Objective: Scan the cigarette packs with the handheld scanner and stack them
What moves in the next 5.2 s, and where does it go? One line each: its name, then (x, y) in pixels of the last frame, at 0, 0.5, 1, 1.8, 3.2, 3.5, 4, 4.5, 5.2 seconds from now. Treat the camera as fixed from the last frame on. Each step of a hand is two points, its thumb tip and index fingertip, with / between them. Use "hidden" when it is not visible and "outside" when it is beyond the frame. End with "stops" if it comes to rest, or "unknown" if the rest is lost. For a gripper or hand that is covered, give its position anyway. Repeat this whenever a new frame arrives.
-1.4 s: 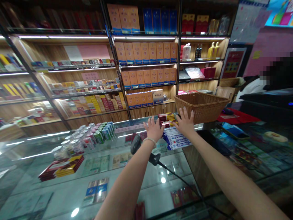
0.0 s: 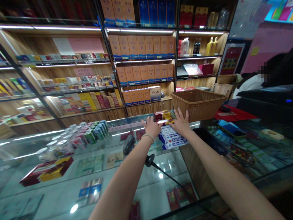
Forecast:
red and yellow pack: (165, 122) (165, 122) (164, 118) (144, 110) (119, 131) (120, 132) (115, 136) (111, 138) (109, 143)
left hand: (162, 124)/(158, 125) (161, 125)/(158, 126) (158, 123)/(155, 124) (134, 120)/(132, 119) (100, 144)/(100, 140) (103, 145)/(102, 141) (110, 148)/(100, 132) (107, 147)/(99, 136) (110, 150)/(102, 137)
right hand: (169, 123)/(173, 121) (171, 123)/(174, 122) (171, 119)/(172, 118) (153, 114)/(154, 111) (122, 132)/(127, 134) (124, 132)/(128, 134) (118, 136)/(122, 137) (106, 144)/(111, 144) (123, 146)/(116, 131)

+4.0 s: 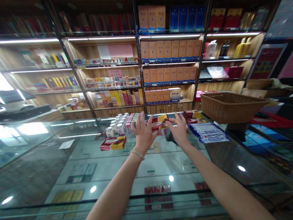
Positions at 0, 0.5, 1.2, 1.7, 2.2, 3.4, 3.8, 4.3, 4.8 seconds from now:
red and yellow pack: (158, 122) (155, 124) (153, 127) (158, 131) (160, 126) (155, 125) (155, 125) (151, 125) (149, 124)
left hand: (157, 130)/(151, 117) (155, 129)/(149, 120) (158, 131)/(152, 120) (163, 137)/(157, 123) (158, 135)/(147, 115) (150, 132)/(147, 121) (150, 132)/(147, 121) (147, 132)/(144, 121) (146, 131)/(141, 121)
right hand: (167, 120)/(167, 123) (160, 124)/(161, 126) (168, 130)/(163, 117) (164, 134)/(162, 122) (168, 129)/(169, 120) (168, 144)/(177, 127) (168, 144)/(177, 135) (173, 141)/(172, 135) (171, 141)/(170, 137)

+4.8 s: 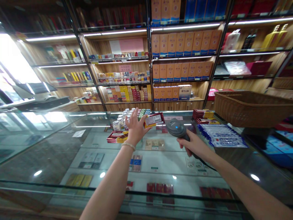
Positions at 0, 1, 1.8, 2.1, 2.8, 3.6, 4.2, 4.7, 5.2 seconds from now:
red and yellow pack: (154, 120) (154, 120) (154, 120) (153, 120) (153, 120) (158, 121) (163, 124) stops
black handheld barcode scanner: (182, 134) (179, 140) (179, 136) (179, 135) (178, 137) (179, 139) stops
left hand: (151, 127)/(147, 117) (150, 127)/(146, 116) (151, 127)/(147, 116) (152, 126)/(147, 116) (152, 126)/(147, 116) (156, 128)/(151, 116) (158, 131)/(155, 119) (163, 134)/(161, 120) (161, 131)/(160, 118)
right hand: (176, 140)/(175, 136) (174, 147)/(173, 139) (177, 141)/(178, 132) (177, 141)/(178, 133) (178, 143)/(177, 133) (175, 131)/(177, 118) (172, 131)/(171, 117) (168, 136)/(167, 120) (175, 131)/(172, 117)

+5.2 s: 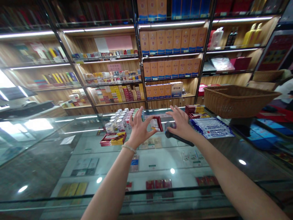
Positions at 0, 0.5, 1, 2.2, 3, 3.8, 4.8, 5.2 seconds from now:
red and yellow pack: (157, 124) (165, 130) (160, 127) (161, 122) (127, 125) (112, 138) stops
left hand: (156, 129)/(153, 117) (161, 135)/(163, 119) (162, 135)/(159, 119) (153, 129)/(150, 114) (121, 132)/(115, 118) (105, 145)/(103, 134) (107, 145)/(104, 138) (106, 145)/(104, 142)
right hand: (169, 128)/(165, 114) (164, 134)/(162, 120) (165, 131)/(164, 119) (169, 128)/(170, 117) (139, 130)/(139, 118) (122, 142)/(124, 132) (119, 143)/(127, 136) (120, 145)/(125, 138)

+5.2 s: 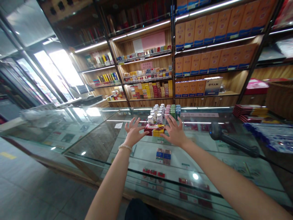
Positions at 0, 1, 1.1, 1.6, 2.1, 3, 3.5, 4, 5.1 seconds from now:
left hand: (148, 132)/(146, 128) (152, 132)/(146, 117) (152, 132)/(146, 117) (161, 120)/(158, 107) (189, 114)/(187, 103) (244, 109)/(237, 98) (252, 109)/(240, 101) (253, 111)/(239, 108) (257, 112)/(244, 113)
right hand: (161, 133)/(165, 128) (160, 134)/(161, 119) (160, 133)/(161, 118) (176, 127)/(176, 113) (205, 122)/(205, 108) (271, 109)/(272, 100) (274, 110)/(278, 104) (267, 112)/(274, 109) (266, 112)/(269, 115)

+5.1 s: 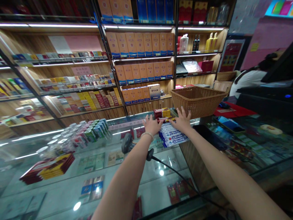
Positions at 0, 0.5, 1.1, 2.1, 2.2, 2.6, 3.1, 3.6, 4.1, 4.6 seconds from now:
red and yellow pack: (165, 120) (162, 114) (136, 110) (117, 132) (118, 133) (119, 134) (116, 138) (108, 143) (111, 149) (118, 154)
left hand: (162, 121)/(159, 122) (157, 115)/(154, 115) (127, 117)/(124, 111) (104, 143)/(101, 135) (105, 144)/(102, 136) (113, 145)/(100, 131) (113, 148)/(107, 134) (111, 146)/(103, 135) (116, 151)/(109, 136) (123, 158)/(117, 140)
right hand: (169, 119)/(173, 120) (168, 112)/(170, 114) (146, 111)/(148, 112) (128, 135)/(130, 135) (129, 135)/(131, 135) (129, 134)/(131, 135) (123, 138)/(127, 139) (108, 151)/(112, 147) (127, 144)/(125, 128) (124, 153)/(121, 138)

